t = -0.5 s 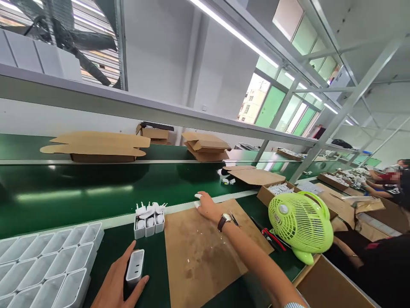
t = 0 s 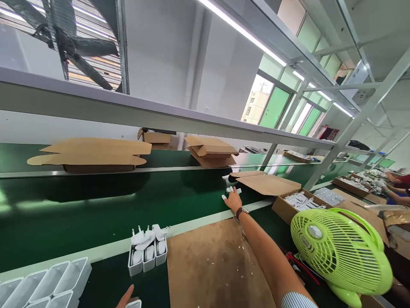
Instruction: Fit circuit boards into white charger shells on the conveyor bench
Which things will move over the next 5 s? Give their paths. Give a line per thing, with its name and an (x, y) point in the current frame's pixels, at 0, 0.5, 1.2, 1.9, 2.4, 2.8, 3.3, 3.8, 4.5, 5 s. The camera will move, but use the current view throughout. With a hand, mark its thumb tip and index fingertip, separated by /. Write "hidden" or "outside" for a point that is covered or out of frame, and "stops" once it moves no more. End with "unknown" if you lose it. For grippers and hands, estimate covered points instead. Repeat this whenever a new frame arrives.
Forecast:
circuit board with white plug cap: (232, 190) (221, 201) outside outside outside outside outside hidden hidden hidden
right hand: (222, 196)/(226, 191) (217, 199)/(217, 197) outside/(159, 291) outside outside outside (172, 307)/(162, 277) outside outside outside

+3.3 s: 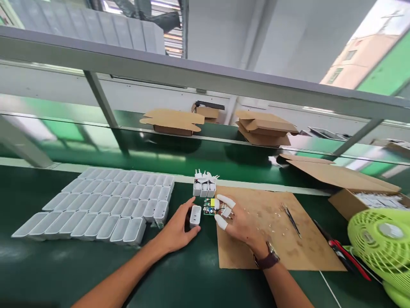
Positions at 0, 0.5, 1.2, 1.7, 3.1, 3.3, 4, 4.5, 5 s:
white charger shell: (195, 216) (193, 214) (195, 215) (197, 216) (200, 220) (200, 219) (193, 218) (201, 218) (204, 219)
circuit board with white plug cap: (211, 206) (199, 209) (201, 209) (200, 209) (197, 210) (199, 210) (203, 208) (206, 207) (202, 201)
left hand: (196, 225)/(195, 198) (195, 219)/(194, 196) (194, 220)/(197, 198) (195, 220)/(198, 198) (200, 227)/(185, 193) (201, 226)/(187, 193) (196, 219)/(197, 203) (205, 229)/(195, 199) (201, 225)/(195, 202)
right hand: (220, 215)/(216, 197) (213, 223)/(208, 206) (213, 223)/(204, 205) (213, 223)/(207, 203) (208, 222)/(199, 212) (209, 222)/(200, 211) (204, 223)/(198, 215) (206, 215)/(200, 210) (206, 213)/(196, 214)

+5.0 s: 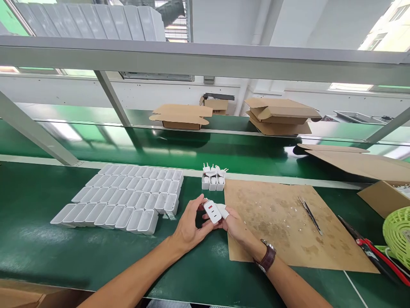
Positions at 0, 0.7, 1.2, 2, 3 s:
white charger shell: (213, 211) (199, 189) (198, 181) hidden (190, 153)
circuit board with white plug cap: (206, 194) (200, 184) (198, 175) hidden hidden
bunch of three white chargers: (213, 180) (213, 180) (213, 180) (214, 170) (201, 151)
left hand: (209, 218)/(203, 195) (198, 194)/(195, 171) (211, 187)/(191, 163) (221, 182)/(196, 154) (190, 139)/(179, 129)
right hand: (214, 206)/(205, 207) (218, 209)/(210, 203) (227, 202)/(219, 194) (221, 205)/(214, 201) (218, 210)/(213, 205)

